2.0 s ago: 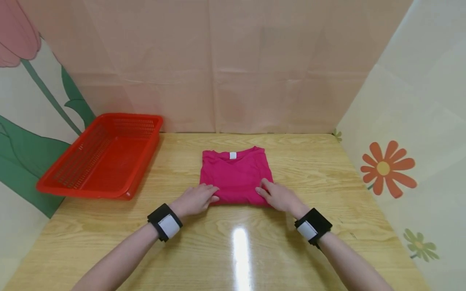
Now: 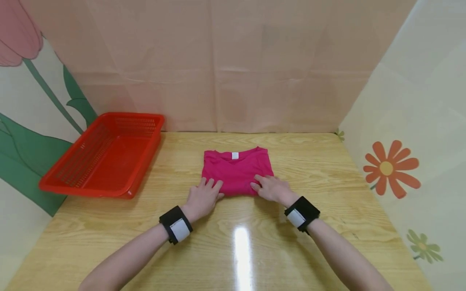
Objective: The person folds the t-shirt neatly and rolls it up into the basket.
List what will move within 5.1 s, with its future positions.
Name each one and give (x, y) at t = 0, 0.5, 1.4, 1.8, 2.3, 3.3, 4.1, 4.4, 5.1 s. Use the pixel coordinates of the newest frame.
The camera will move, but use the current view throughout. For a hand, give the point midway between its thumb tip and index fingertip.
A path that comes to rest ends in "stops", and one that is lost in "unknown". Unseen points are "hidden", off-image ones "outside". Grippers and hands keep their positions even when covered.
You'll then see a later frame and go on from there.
magenta t-shirt: (237, 173) (237, 176) (236, 180) (236, 180) (238, 179) (237, 185) stops
right hand: (264, 182) (266, 183) (262, 192) (263, 191) (263, 189) (266, 188) (263, 192) (264, 192) (266, 190)

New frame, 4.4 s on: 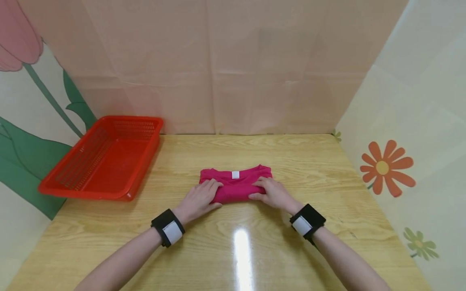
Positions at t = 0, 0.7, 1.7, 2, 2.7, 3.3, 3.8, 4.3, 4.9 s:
magenta t-shirt: (237, 185) (236, 185) (236, 182) (236, 182) (235, 181) (234, 179) (234, 175) (233, 173) (233, 171)
left hand: (234, 195) (233, 190) (232, 187) (231, 182) (230, 176) (230, 180) (229, 176) (229, 173) (227, 170)
right hand: (262, 193) (265, 191) (263, 182) (263, 179) (262, 180) (261, 175) (260, 170) (260, 165) (260, 163)

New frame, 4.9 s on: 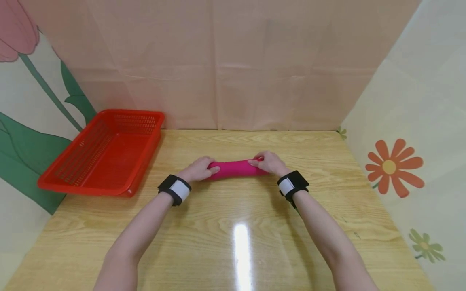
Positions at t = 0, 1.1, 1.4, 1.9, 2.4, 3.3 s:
magenta t-shirt: (235, 168) (237, 168) (235, 171) (236, 174) (238, 178) (224, 173)
left hand: (230, 167) (235, 170) (232, 177) (238, 182) (242, 187) (238, 178)
right hand: (263, 160) (265, 159) (265, 159) (268, 154) (270, 151) (247, 149)

